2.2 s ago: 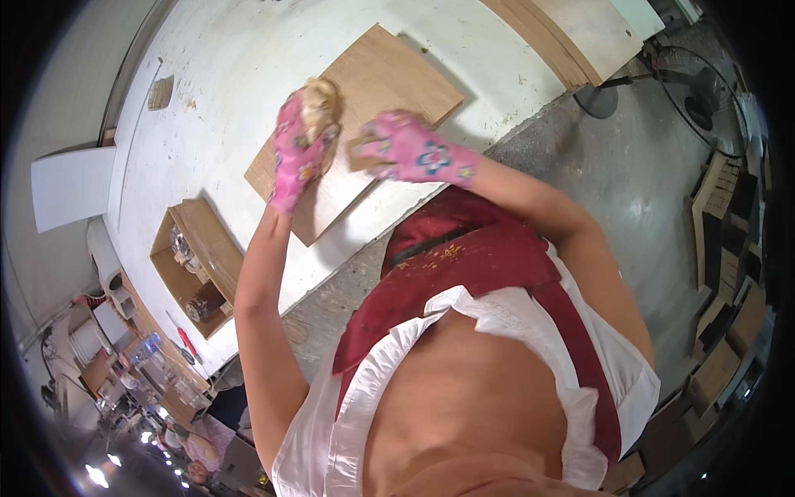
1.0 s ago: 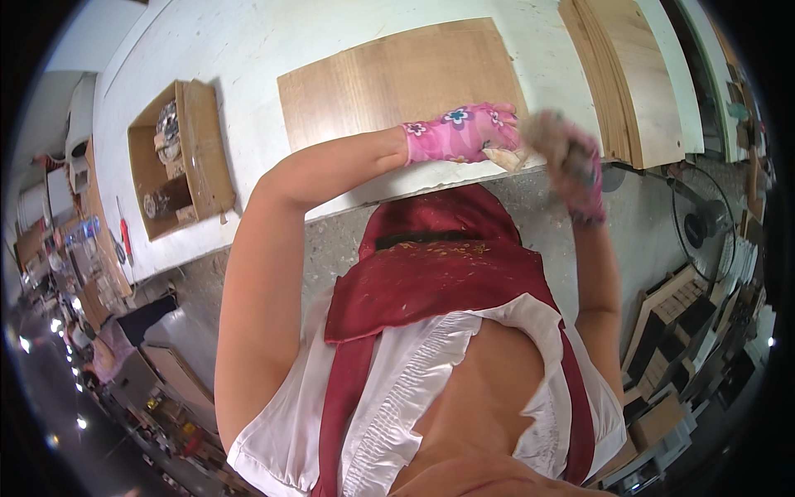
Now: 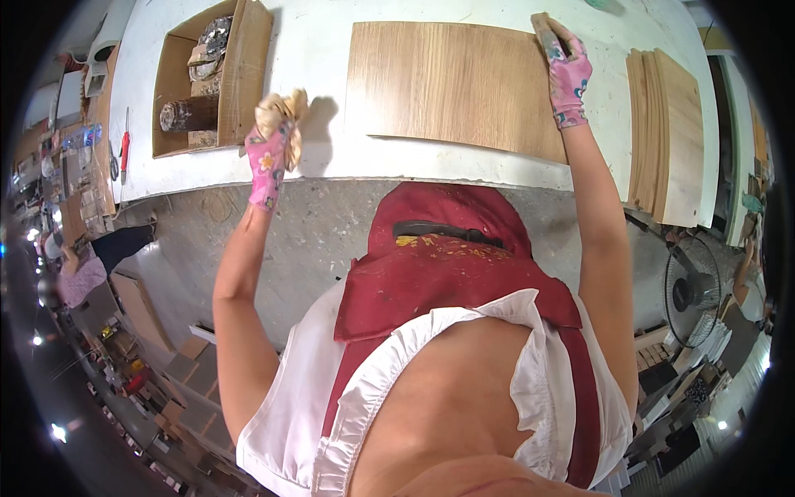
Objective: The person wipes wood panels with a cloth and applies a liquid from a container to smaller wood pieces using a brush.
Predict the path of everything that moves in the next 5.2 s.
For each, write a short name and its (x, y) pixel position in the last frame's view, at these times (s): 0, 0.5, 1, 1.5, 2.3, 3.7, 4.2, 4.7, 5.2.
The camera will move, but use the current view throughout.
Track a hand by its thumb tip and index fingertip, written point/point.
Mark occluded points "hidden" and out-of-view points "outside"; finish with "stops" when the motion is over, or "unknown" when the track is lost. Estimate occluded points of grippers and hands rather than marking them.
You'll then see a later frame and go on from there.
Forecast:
crumpled beige cloth: (283, 121) (434, 44) (430, 40) (344, 67) (339, 99) (490, 120) (479, 133) (472, 120) (474, 111)
small brown sanding block: (544, 31) (571, 38) (574, 24) (568, 19) (580, 96) (353, 32) (334, 92) (406, 19) (547, 26)
wood panel with two holes: (457, 83) (457, 83) (460, 65) (455, 69) (463, 75) stops
left hand: (292, 124)/(287, 113) (445, 52)/(444, 25) (433, 64)/(426, 25) (303, 59)/(306, 54) (338, 100)/(327, 89) (476, 143)/(484, 112) (477, 140)/(475, 102) (466, 137)/(471, 120) (470, 134)/(478, 117)
right hand: (551, 36)/(553, 21) (573, 46)/(582, 38) (566, 30)/(574, 17) (570, 6)/outside (597, 96)/(590, 77) (355, 44)/(353, 22) (346, 95)/(333, 79) (409, 29)/(416, 28) (542, 28)/(545, 20)

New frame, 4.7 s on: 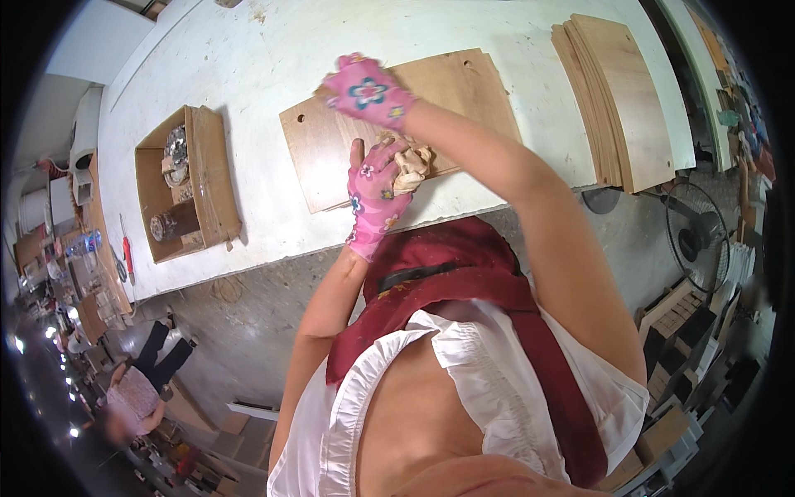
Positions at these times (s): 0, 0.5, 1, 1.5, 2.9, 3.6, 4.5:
crumpled beige cloth: (411, 166) (411, 158) (407, 158) (404, 159) (389, 153) (336, 95) (327, 100)
small brown sanding block: (328, 91) (454, 47) (502, 44) (507, 105) (529, 164) (307, 207) (411, 130)
left hand: (411, 184)/(410, 167) (414, 179)/(414, 162) (408, 180)/(412, 161) (405, 178)/(407, 162) (386, 165)/(383, 144) (343, 106)/(328, 89) (327, 107)/(320, 85)
right hand: (333, 100)/(341, 95) (449, 52)/(452, 41) (499, 40)/(503, 39) (510, 115)/(504, 98) (537, 179)/(531, 156) (313, 214)/(315, 206) (416, 154)/(416, 127)

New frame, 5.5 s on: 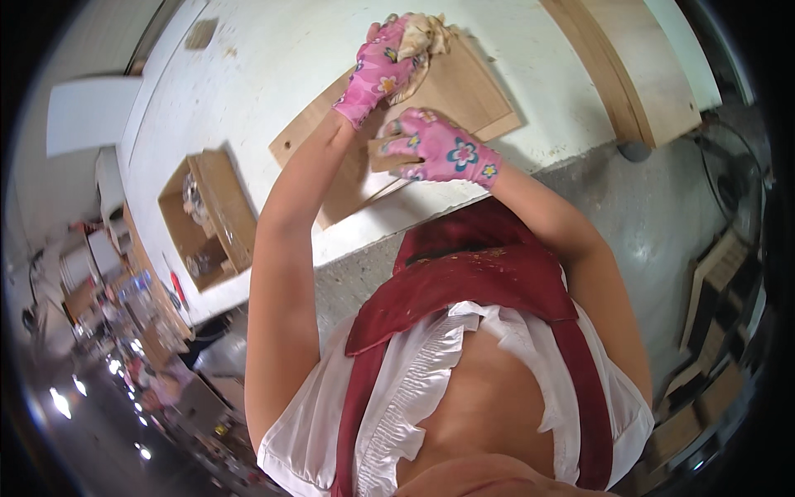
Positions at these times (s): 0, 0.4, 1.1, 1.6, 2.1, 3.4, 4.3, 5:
crumpled beige cloth: (421, 45) (280, 140) (508, 134) (365, 199) (299, 206) (485, 11) (660, 148) (455, 125)
small brown sanding block: (388, 153) (387, 139) (402, 50) (407, 48) (423, 26) (687, 193) hidden (333, 217)
wood panel with two holes: (388, 121) (388, 121) (388, 121) (388, 121) (379, 121) (602, 94) (633, 51) (637, 49)
left hand: (416, 62)/(421, 35) (272, 147)/(271, 127) (484, 154)/(515, 124) (373, 216)/(364, 193) (293, 203)/(299, 197) (488, 2)/outside (615, 157)/(630, 126) (395, 132)/(419, 116)
right hand: (401, 172)/(386, 150) (407, 151)/(386, 133) (403, 52)/(403, 35) (402, 53)/(403, 38) (436, 26)/(424, 6) (685, 200)/(689, 183) (677, 132)/(691, 133) (354, 211)/(328, 206)

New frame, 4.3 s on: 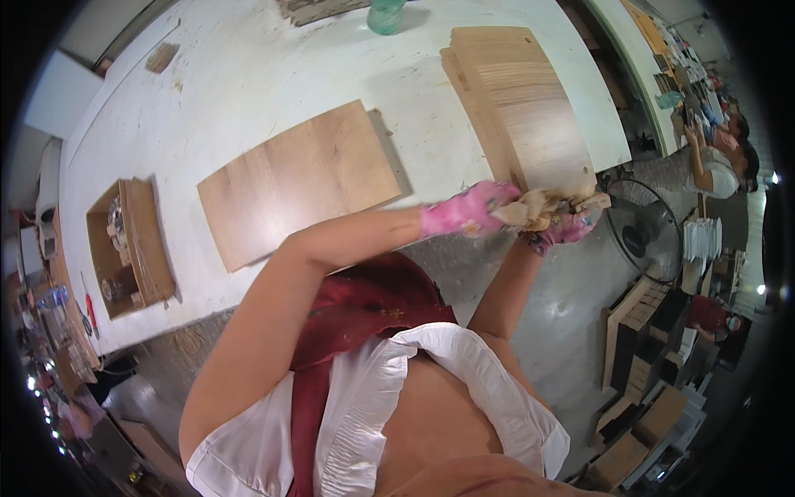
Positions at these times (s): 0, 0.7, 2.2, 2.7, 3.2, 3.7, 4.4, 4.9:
crumpled beige cloth: (544, 209) (346, 191) (331, 206) (332, 207) (315, 206) (265, 157) (264, 170) (265, 156)
small brown sanding block: hidden (231, 264) (367, 90) (392, 119) (434, 199) (381, 104) (388, 204) (221, 262)
wood panel with two holes: (298, 181) (298, 181) (298, 181) (298, 181) (298, 181) (316, 177) (316, 173) (327, 171)
left hand: (497, 221)/(515, 192) (294, 193)/(316, 180) (330, 222)/(323, 191) (330, 224)/(326, 191) (311, 211)/(302, 180) (268, 158)/(255, 145) (258, 167)/(258, 144) (268, 159)/(262, 140)
right hand: (570, 193)/(586, 193) (249, 261)/(228, 253) (376, 97)/(372, 79) (395, 130)/(393, 110) (441, 220)/(435, 196) (385, 117)/(381, 98) (401, 219)/(390, 200) (235, 272)/(230, 266)

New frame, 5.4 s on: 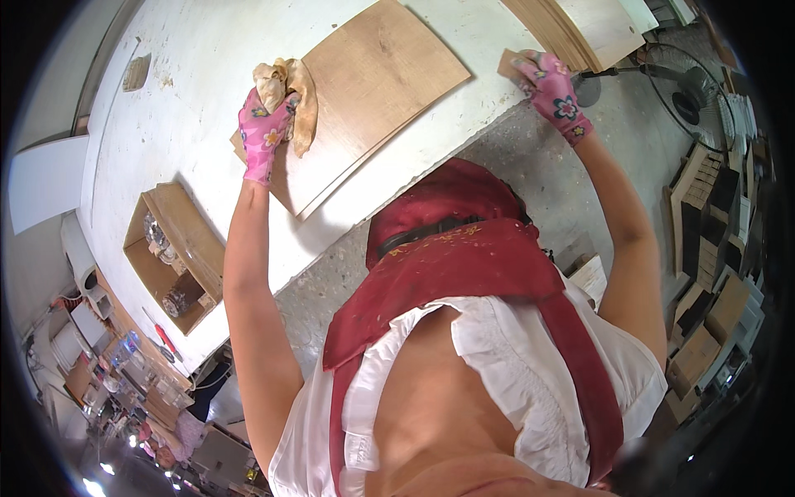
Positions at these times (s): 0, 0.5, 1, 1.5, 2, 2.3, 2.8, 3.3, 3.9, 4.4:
crumpled beige cloth: (288, 96) (327, 70) (429, 112) (399, 131) (266, 211) (230, 179) (191, 209) (247, 207) (223, 242) (344, 164)
small brown sanding block: (513, 66) (335, 160) (346, 184) (363, 33) (376, 22) (376, 16) outside (439, 17) (422, 33) (357, 62)
wood panel with two holes: (354, 102) (337, 105) (337, 105) (337, 105) (335, 109) (331, 108) (307, 84) (346, 108) (337, 114) (337, 114)
left hand: (292, 96)/(276, 86) (330, 74)/(325, 53) (422, 124)/(445, 98) (384, 152)/(396, 118) (259, 221)/(245, 209) (216, 176)/(225, 171) (196, 207)/(186, 205) (257, 205)/(245, 202) (264, 216)/(244, 212) (373, 162)/(359, 141)
right hand: (517, 76)/(509, 60) (351, 175)/(332, 160) (374, 195)/(345, 186) (385, 49)/(380, 25) (385, 28)/(389, 9) (386, 20)/(387, 3) outside (450, 25)/outside (446, 19)/(408, 22) (368, 39)/(337, 57)

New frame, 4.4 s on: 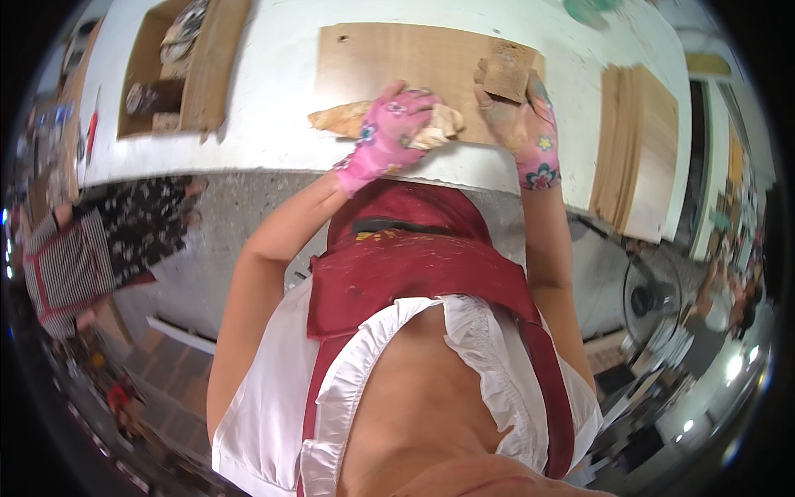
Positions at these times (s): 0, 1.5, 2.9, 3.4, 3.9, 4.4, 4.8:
crumpled beige cloth: (410, 122) (409, 131) (441, 133) (381, 28) (389, 28) (392, 30) (365, 37)
small brown sanding block: (507, 75) (329, 26) (516, 187) (534, 150) (536, 69) (527, 161) (333, 133)
wood panel with two holes: (429, 81) (429, 81) (429, 81) (431, 85) (439, 88) stops
left hand: (431, 142)/(441, 118) (447, 156)/(470, 140) (447, 148)/(467, 127) (397, 43)/(384, 19) (400, 46)/(394, 20) (402, 48)/(400, 23) (420, 42)/(424, 27)
right hand: (533, 73)/(498, 56) (338, 34)/(341, 16) (522, 198)/(530, 176) (531, 162)/(543, 140) (539, 86)/(549, 71) (528, 183)/(539, 159) (345, 148)/(339, 137)

